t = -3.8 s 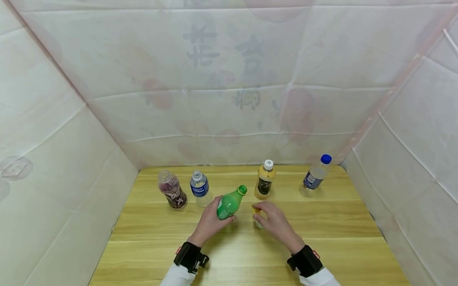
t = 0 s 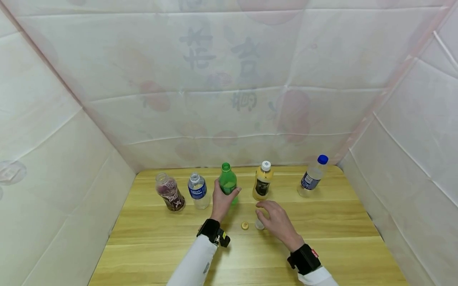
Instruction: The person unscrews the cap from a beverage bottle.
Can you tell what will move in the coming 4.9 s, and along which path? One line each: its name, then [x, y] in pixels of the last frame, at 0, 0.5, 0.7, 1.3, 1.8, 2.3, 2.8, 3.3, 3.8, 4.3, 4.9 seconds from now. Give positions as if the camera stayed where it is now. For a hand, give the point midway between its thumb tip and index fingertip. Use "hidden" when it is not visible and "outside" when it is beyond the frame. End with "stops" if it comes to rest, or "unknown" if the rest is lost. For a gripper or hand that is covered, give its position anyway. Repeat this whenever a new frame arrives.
yellow bottle with black label: [263, 183] [263, 183] [263, 183] [263, 183] [263, 183] [263, 183] [263, 183] [262, 183] [265, 183] [266, 190] [257, 199]
white bottle cap: [266, 164] [266, 164] [266, 164] [266, 164] [266, 164] [266, 164] [266, 164] [266, 165] [271, 167] [281, 174] [281, 181]
left hand: [229, 183] [228, 185] [226, 186] [214, 205] [214, 216] [210, 217] [209, 217] [208, 218] [211, 217] [219, 217] [228, 214]
right hand: [254, 211] [254, 211] [255, 210] [264, 206] [270, 194] [269, 179] [264, 172] [261, 171] [265, 173] [269, 181] [267, 188]

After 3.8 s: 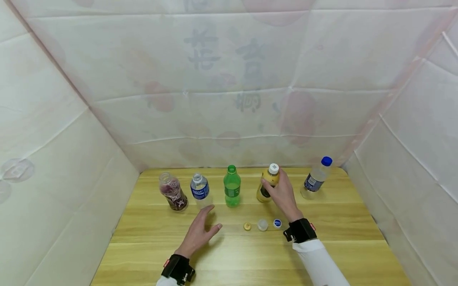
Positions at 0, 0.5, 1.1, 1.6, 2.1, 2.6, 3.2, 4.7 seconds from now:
yellow bottle with black label: [268, 184] [269, 191] [260, 200] [251, 204] [247, 204] [246, 205] [244, 208] [241, 216]
white bottle cap: [274, 168] [284, 175] [284, 183] [273, 186] [267, 186] [264, 187] [260, 191] [259, 198]
left hand: [213, 217] [221, 217] [231, 215] [236, 213] [239, 209] [241, 208] [240, 211] [238, 219]
right hand: [268, 174] [272, 182] [270, 189] [259, 193] [253, 194] [250, 195] [247, 198] [253, 200]

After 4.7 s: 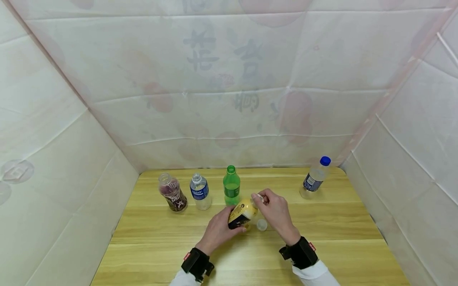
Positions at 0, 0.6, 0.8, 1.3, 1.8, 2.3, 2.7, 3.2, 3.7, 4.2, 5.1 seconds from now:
white bottle cap: [258, 198] [256, 200] [255, 200] stops

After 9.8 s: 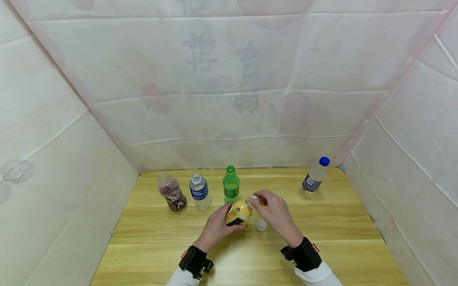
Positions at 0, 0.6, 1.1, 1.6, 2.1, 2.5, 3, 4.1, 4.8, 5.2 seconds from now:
white bottle cap: [254, 199] [253, 200] [257, 198] [273, 201] [283, 209] [286, 216] [287, 221] [289, 222] stops
right hand: [248, 200] [248, 202] [253, 200] [270, 204] [279, 211] [283, 218] [282, 225] [284, 219] [268, 201] [254, 205]

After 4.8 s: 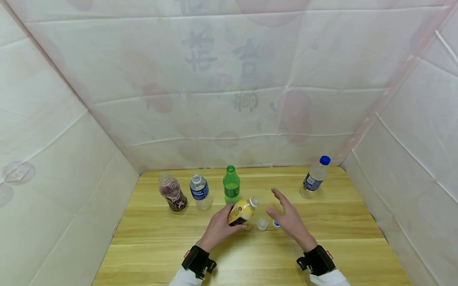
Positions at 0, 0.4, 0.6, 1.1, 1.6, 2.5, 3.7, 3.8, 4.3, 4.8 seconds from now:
yellow bottle with black label: [240, 213] [242, 214] [242, 214] [243, 214] [247, 211] [264, 189] stops
left hand: [239, 217] [240, 217] [241, 218] [242, 218] [236, 216] [221, 214] [219, 213] stops
right hand: [268, 200] [255, 205] [250, 206] [247, 209] [256, 204] [266, 179] [269, 175] [275, 173] [314, 157] [330, 153]

